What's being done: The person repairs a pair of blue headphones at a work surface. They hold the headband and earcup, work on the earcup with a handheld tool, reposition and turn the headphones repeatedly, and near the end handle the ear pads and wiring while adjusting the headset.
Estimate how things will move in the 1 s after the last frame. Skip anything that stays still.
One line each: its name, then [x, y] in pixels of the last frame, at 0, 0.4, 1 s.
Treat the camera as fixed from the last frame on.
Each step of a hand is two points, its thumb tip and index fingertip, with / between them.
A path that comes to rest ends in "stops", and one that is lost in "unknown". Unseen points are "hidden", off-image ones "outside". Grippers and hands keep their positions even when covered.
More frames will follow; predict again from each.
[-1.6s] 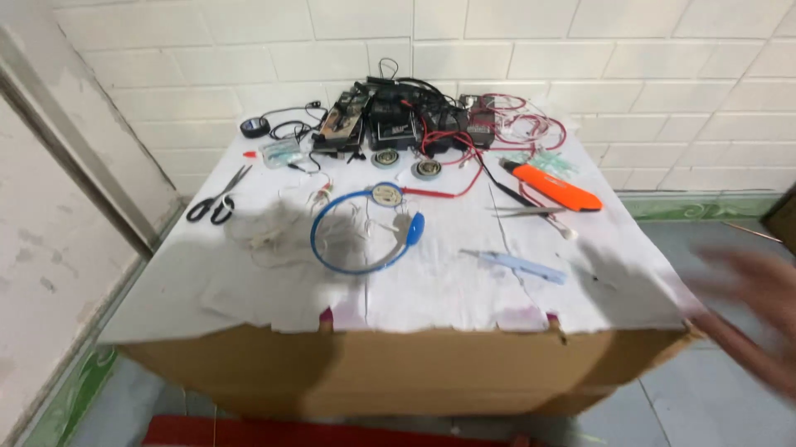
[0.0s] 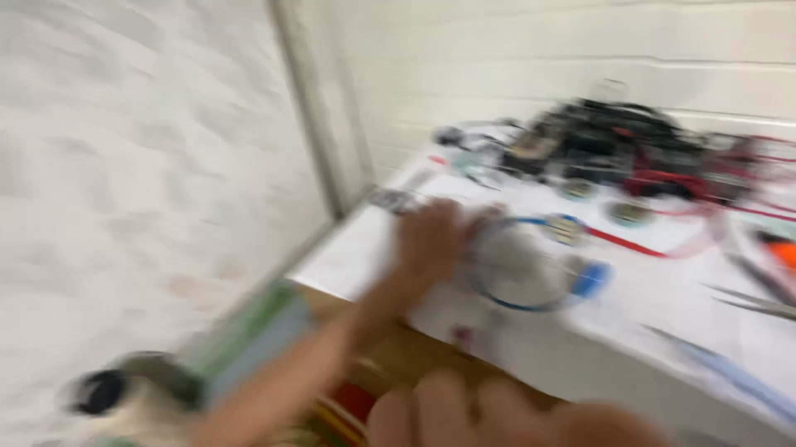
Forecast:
blue headphones with white cable: [535, 263] [534, 266] [541, 243]
left hand: [477, 219]/[442, 226] [479, 255]/[466, 262] [531, 223]/[534, 211]

